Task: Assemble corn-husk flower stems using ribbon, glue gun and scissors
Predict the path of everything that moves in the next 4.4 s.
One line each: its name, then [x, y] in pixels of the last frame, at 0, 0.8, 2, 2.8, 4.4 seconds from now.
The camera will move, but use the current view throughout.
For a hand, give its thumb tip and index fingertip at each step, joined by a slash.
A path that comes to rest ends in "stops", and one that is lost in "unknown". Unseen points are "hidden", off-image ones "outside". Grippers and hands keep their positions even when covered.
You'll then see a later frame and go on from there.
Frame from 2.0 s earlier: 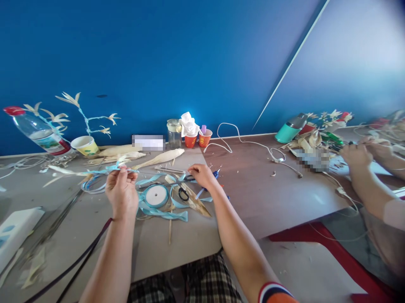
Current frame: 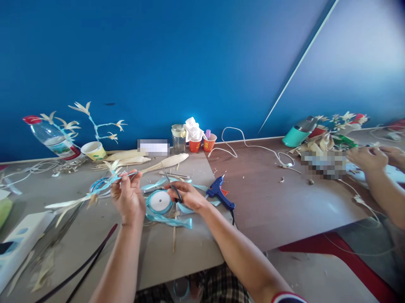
corn-husk flower stem wrapped in blue ribbon: [104, 185] [117, 184] [117, 185] [112, 178] [54, 137]
black-handled scissors: [171, 187] [177, 178] [176, 179] [179, 180] [174, 175]
left hand: [127, 175]/[127, 176] [142, 176]/[141, 177] [143, 176]/[142, 177] [139, 176]/[138, 178] [76, 145]/[84, 147]
right hand: [168, 191]/[165, 190] [172, 182]/[172, 189] [171, 183]/[174, 189] [180, 187]/[182, 178] [180, 184]/[178, 183]

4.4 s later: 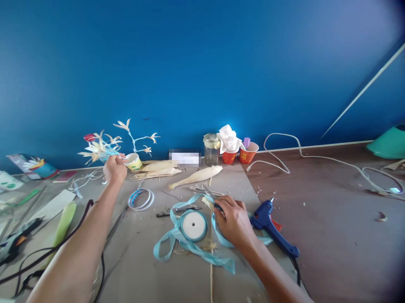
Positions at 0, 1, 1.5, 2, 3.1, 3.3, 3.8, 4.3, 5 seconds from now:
corn-husk flower stem wrapped in blue ribbon: [103, 152] [115, 147] [112, 149] stops
left hand: [120, 158]/[126, 159] [130, 157]/[133, 157] [148, 180]/[151, 181] [168, 199]/[172, 201] [170, 200]/[170, 202] [174, 200]/[168, 196] [183, 204]/[182, 208] [182, 208]/[181, 218] [174, 201]/[169, 217]
right hand: [217, 207]/[214, 204] [215, 210]/[212, 206] [215, 209]/[213, 207] [218, 206]/[215, 202] [221, 202]/[219, 197] [221, 203]/[218, 199] [220, 204]/[215, 198] [220, 205]/[215, 200] [208, 216]/[205, 210]

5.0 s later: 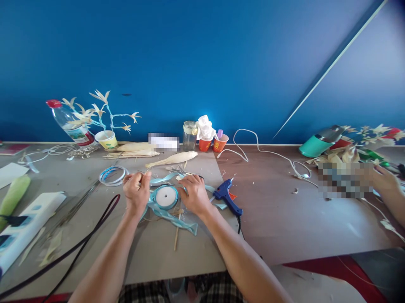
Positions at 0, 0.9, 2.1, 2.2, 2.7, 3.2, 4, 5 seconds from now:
right hand: [179, 188]/[177, 184] [186, 182]/[183, 180] [187, 180]/[184, 174] [188, 180]/[184, 174] [172, 191]/[173, 190] [179, 188]/[179, 194] [194, 177]/[190, 175] [176, 199]/[176, 200]

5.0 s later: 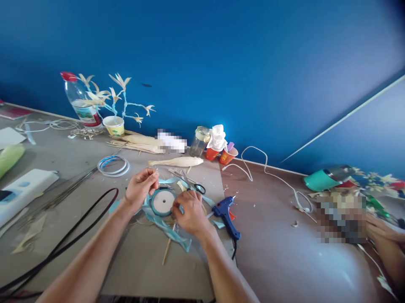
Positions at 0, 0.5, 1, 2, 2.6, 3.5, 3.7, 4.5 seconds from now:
small corn-husk strip: hidden hidden [185, 192] [173, 191] [175, 185] [165, 180] [164, 179] [164, 175]
left hand: [159, 174]/[156, 178] [162, 176]/[160, 180] [164, 177]/[162, 178] [153, 171]/[151, 173] [175, 187]/[176, 186] [165, 178]/[164, 179] [165, 178]/[166, 179] [165, 180]/[167, 173]
right hand: [174, 206]/[174, 206] [178, 218]/[179, 221] [190, 190]/[187, 195] [178, 199]/[177, 205] [179, 194]/[178, 199] [191, 191]/[195, 184] [191, 193]/[195, 185] [192, 190]/[189, 181]

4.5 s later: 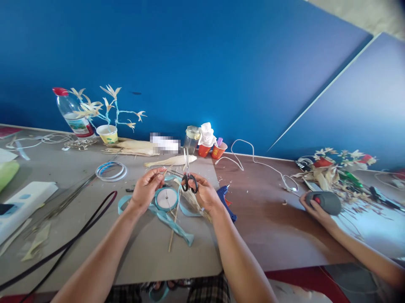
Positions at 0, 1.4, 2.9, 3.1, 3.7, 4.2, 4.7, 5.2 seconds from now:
black-handled scissors: [188, 175] [179, 182] [187, 176] [185, 179] [188, 178] [182, 183] [170, 188] [169, 187]
small corn-husk strip: [163, 172] [166, 174] [175, 182] [176, 182] [176, 182] [158, 175] stops
left hand: [164, 175]/[165, 170] [166, 176]/[166, 174] [172, 182]/[172, 181] [175, 184]/[175, 179] [177, 183]/[176, 183] [164, 173]/[161, 177] [163, 173]/[159, 176] [163, 174]/[158, 175]
right hand: [189, 181]/[186, 175] [177, 190]/[175, 186] [179, 185]/[182, 173] [178, 186]/[181, 176] [180, 186]/[184, 175] [177, 189]/[177, 180] [169, 199]/[169, 189] [170, 201]/[168, 189]

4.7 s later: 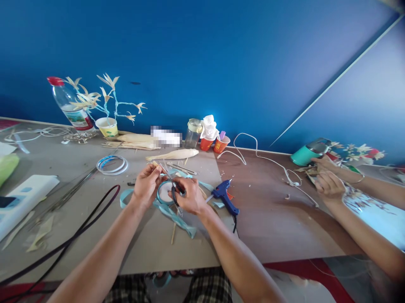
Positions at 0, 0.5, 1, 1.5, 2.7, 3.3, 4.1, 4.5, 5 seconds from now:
black-handled scissors: [172, 182] [171, 181] [171, 181] [171, 183] [171, 182] [172, 184] [190, 175] [189, 178] [186, 182]
right hand: [171, 193]/[170, 183] [172, 194]/[170, 183] [172, 193]/[170, 183] [171, 194]/[170, 183] [172, 194]/[170, 183] [170, 193]/[169, 184] [190, 182]/[193, 172] [190, 186]/[192, 179] [190, 187]/[189, 180]

